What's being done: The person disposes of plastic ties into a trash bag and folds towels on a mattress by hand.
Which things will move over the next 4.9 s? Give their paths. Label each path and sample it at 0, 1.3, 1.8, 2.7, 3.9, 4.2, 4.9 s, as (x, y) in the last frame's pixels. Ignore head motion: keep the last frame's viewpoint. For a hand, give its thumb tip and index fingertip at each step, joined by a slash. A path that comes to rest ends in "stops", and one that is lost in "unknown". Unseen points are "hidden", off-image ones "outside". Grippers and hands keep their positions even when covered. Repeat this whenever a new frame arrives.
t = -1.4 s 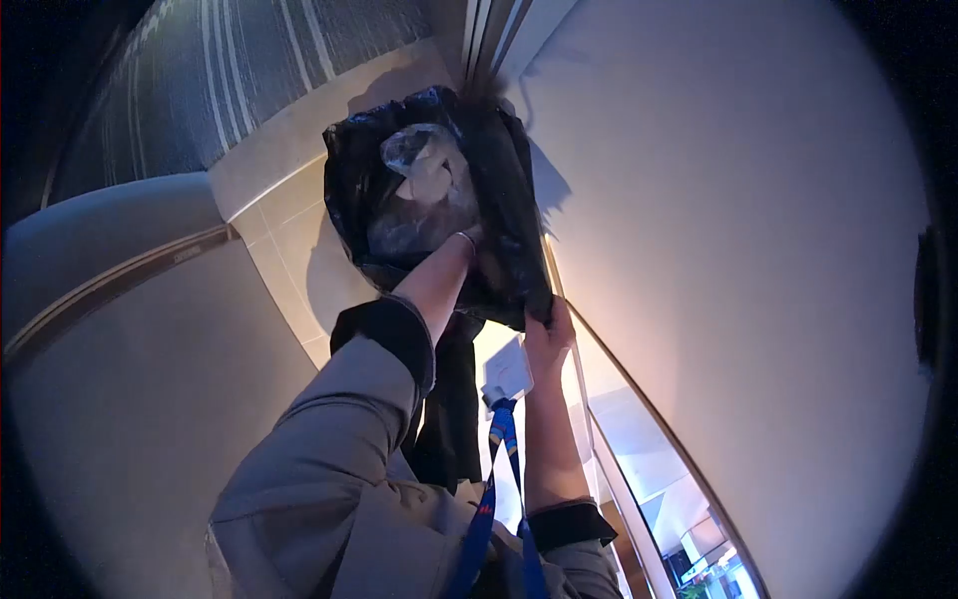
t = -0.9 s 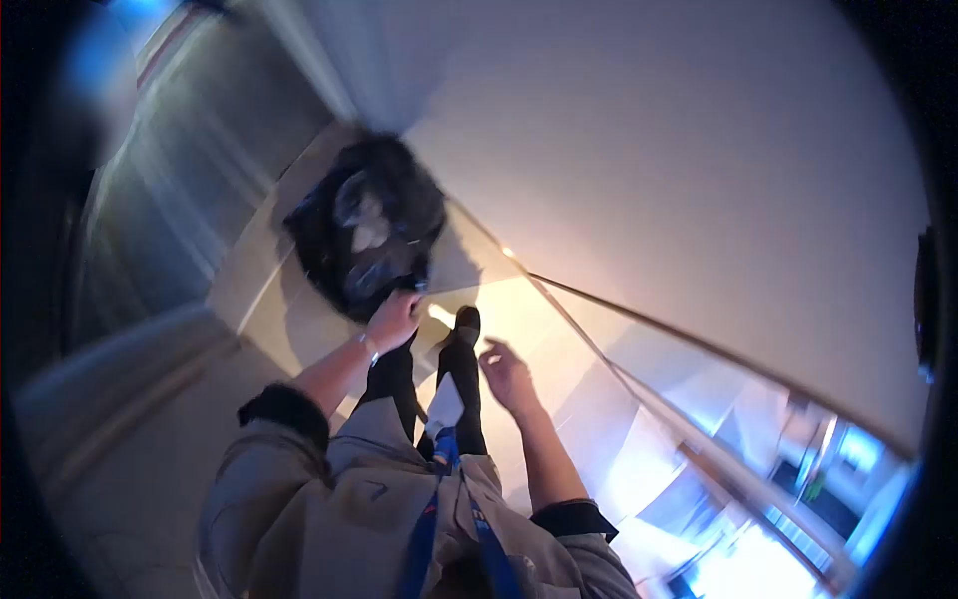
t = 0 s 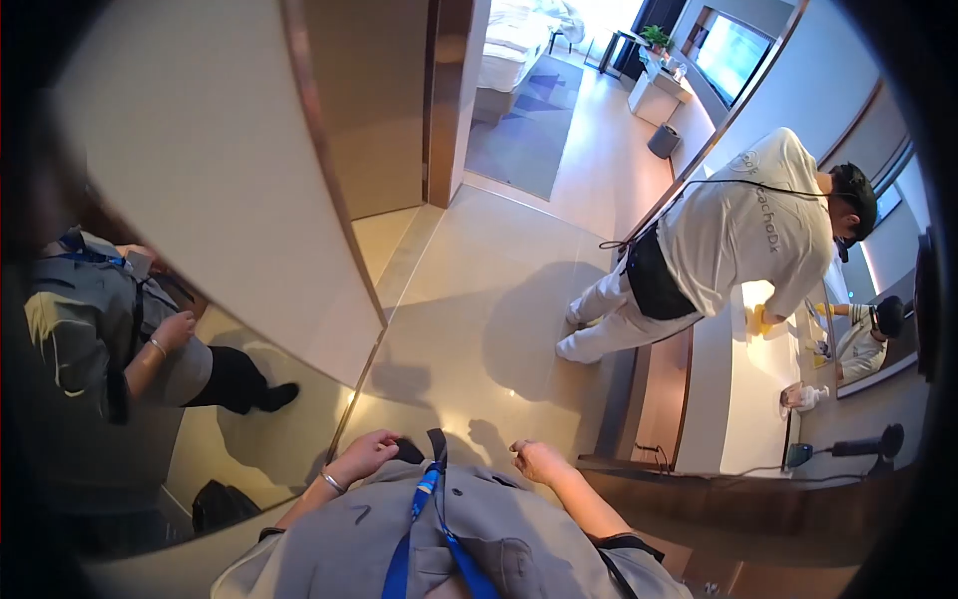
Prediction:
stack of large white towels: hidden (475, 18) (475, 18) (475, 18) (454, 14) stops
left hand: (395, 448)/(395, 438) (517, 94)/(513, 96) (536, 52)/(533, 51) (521, 39)/(517, 40) (463, 19)/(456, 21) (515, 36)/(504, 33) (495, 37)/(485, 39)
right hand: (513, 459)/(511, 448) (569, 104)/(567, 105) (586, 84)/(586, 87) (538, 34)/(536, 36) (479, 21)/(476, 24) (506, 28)/(506, 32) (510, 24)/(507, 24)

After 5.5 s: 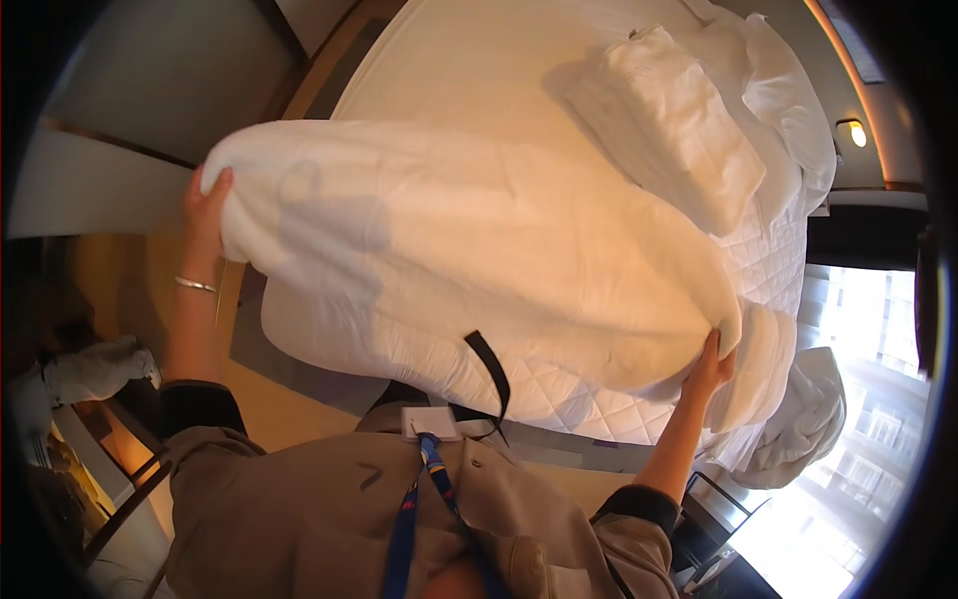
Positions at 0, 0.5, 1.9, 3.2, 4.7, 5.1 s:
white bath towel: (479, 255) (525, 219) (471, 302) (473, 255) (465, 281) (431, 270)
left hand: (233, 164)/(234, 153) (274, 130)/(272, 128) (290, 352)/(289, 350) (358, 53)/(356, 49) (318, 102)/(324, 107) (314, 150)/(320, 158)
right hand: (718, 329)/(723, 323) (732, 302)/(731, 308) (550, 452)/(551, 440) (705, 257)/(707, 257) (666, 288)/(672, 277) (649, 306)/(662, 308)

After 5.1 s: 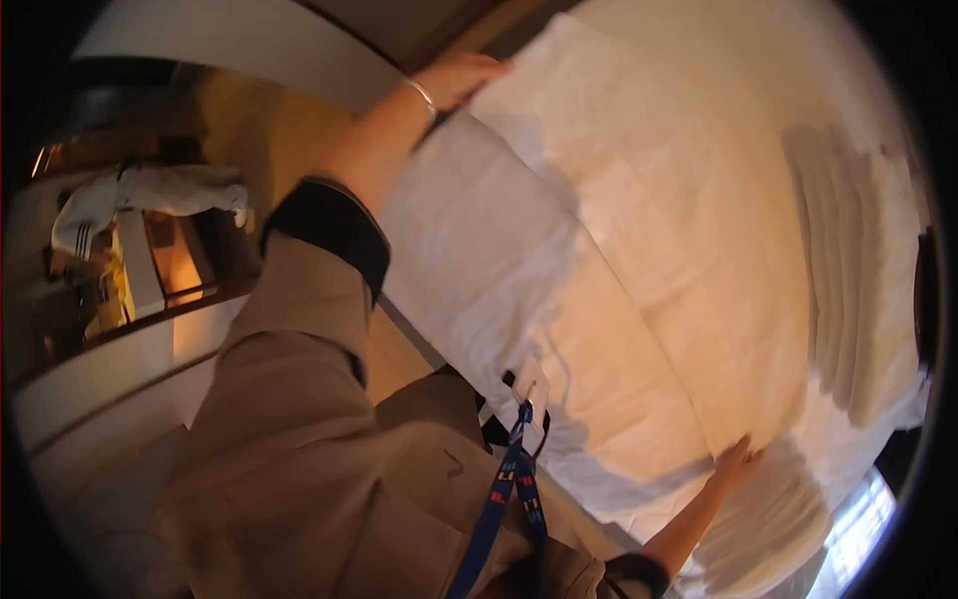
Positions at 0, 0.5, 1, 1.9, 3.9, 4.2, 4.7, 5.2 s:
white bath towel: (584, 270) (596, 279) (623, 311) (725, 240) (704, 356) (710, 374) (696, 369) (701, 372)
left hand: (518, 67)/(519, 80) (446, 138)/(432, 147) (356, 232)/(353, 236) (547, 5)/(544, 20) (647, 288)/(656, 220) (667, 270)/(667, 241) (693, 258)/(699, 217) (719, 418)/(745, 395)
right hand: (752, 433)/(759, 440) (705, 469)/(703, 478) (635, 518)/(639, 512) (812, 421)/(808, 421) (574, 296)/(586, 273) (682, 431)/(689, 415) (743, 451)/(749, 444) (756, 476)/(769, 455)

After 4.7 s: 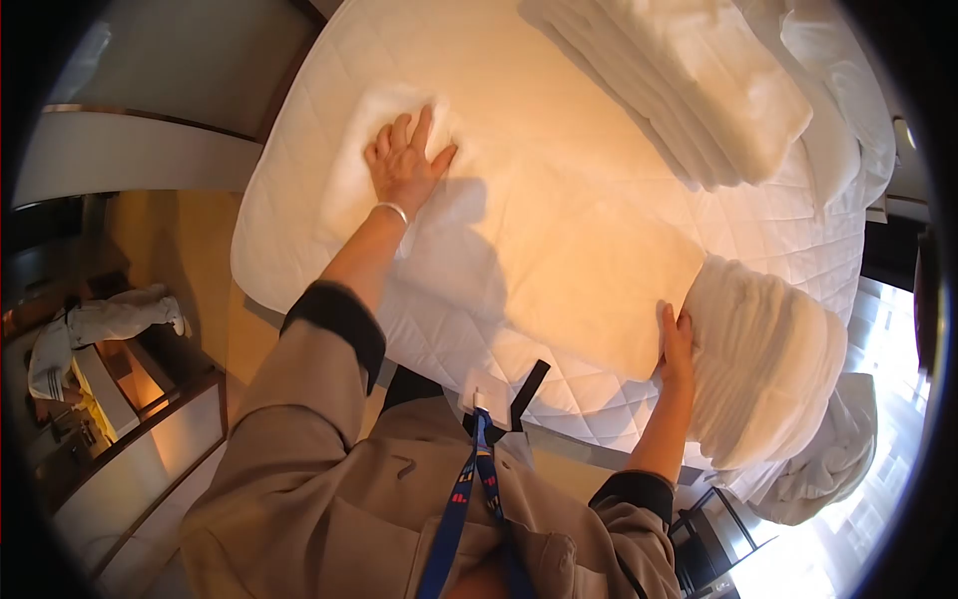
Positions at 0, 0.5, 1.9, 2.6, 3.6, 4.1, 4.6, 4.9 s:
white bath towel: (524, 240) (523, 235) (446, 207) (458, 211) (396, 182) (365, 197) (383, 178) (368, 138)
left hand: (445, 147)/(427, 114) (578, 272)/(589, 233) (499, 260)/(454, 201) (465, 271)/(460, 236) (398, 244)/(399, 221) (331, 180)/(304, 155) (331, 228)/(322, 188) (298, 192)/(296, 160)
right hand: (658, 302)/(669, 296) (666, 307)/(673, 281) (455, 212)/(440, 164) (515, 217)/(486, 181) (348, 133)/(342, 142) (327, 130)/(322, 125) (415, 133)/(448, 96) (367, 126)/(409, 106)

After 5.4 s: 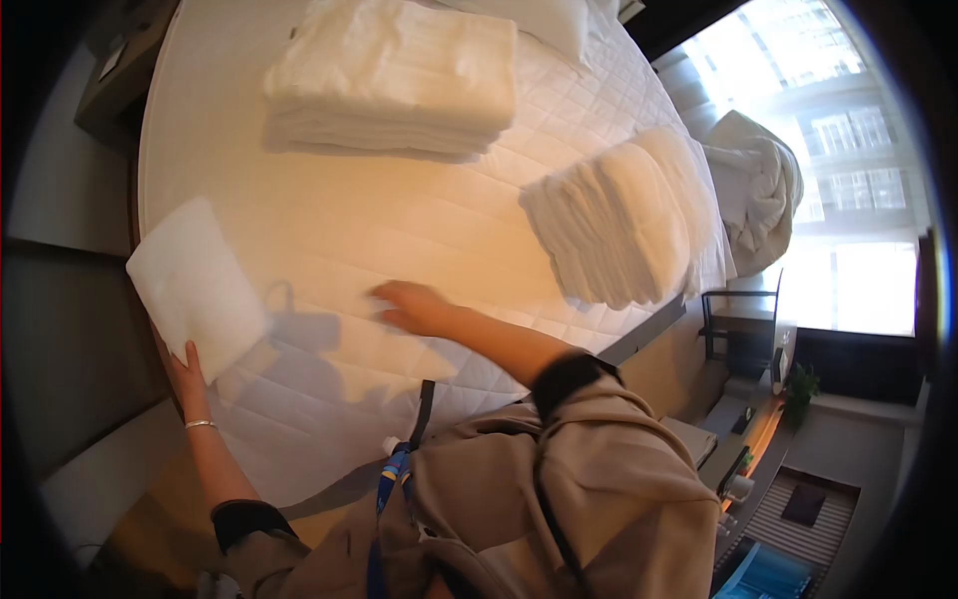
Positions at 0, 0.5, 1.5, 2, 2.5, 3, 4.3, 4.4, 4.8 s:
stack of small white towels: (617, 222) (628, 215) (615, 137) (629, 142) stops
white bath towel: (397, 52) (397, 52) (397, 52) (397, 52) (408, 48) (436, 312) (487, 290) (487, 292) (496, 334)
left hand: (192, 342)/(176, 339) (517, 261)/(489, 248) (546, 144)/(537, 142) (446, 107)/(416, 114) (438, 205)/(423, 199) (452, 421)/(439, 394) (513, 348)/(476, 343) (517, 345)/(486, 335) (376, 469)/(340, 462)
right hand: (384, 317)/(373, 295) (641, 278)/(623, 281) (650, 166)/(634, 161) (549, 116)/(536, 113) (470, 46)/(471, 36) (535, 368)/(523, 371) (611, 297)/(599, 297) (612, 298)/(603, 292) (664, 282)/(658, 272)

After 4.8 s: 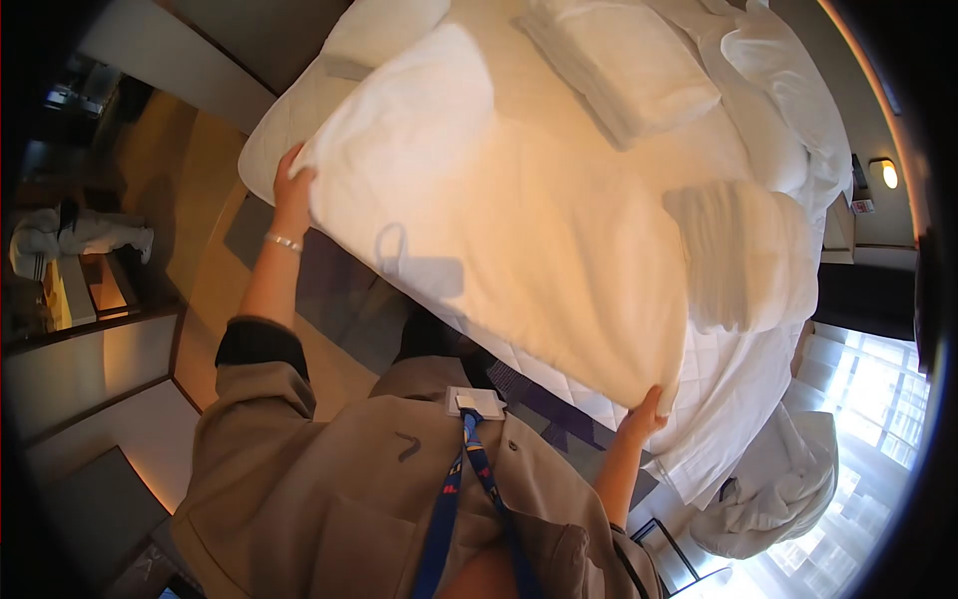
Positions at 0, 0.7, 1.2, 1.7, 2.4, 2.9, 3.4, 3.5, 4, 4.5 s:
white bath towel: (494, 232) (463, 208) (474, 227) (458, 232) (445, 212) (503, 116) (404, 174) (427, 188) (446, 184) (444, 243)
left hand: (318, 172)/(313, 146) (318, 113)/(326, 107) (397, 119)/(418, 101) (324, 217)/(336, 209) (364, 108)/(370, 104) (374, 42)/(382, 33) (126, 32)/(136, 6) outside (310, 49)/(316, 40) (300, 218)/(302, 218)
right hand: (658, 384)/(661, 379) (626, 415)/(631, 412) (617, 254)/(626, 226) (548, 371)/(545, 352) (634, 263)/(645, 255) (700, 207)/(704, 198) (907, 364)/(915, 348) (901, 294)/(910, 286) (711, 191)/(709, 177) (630, 316)/(621, 303)

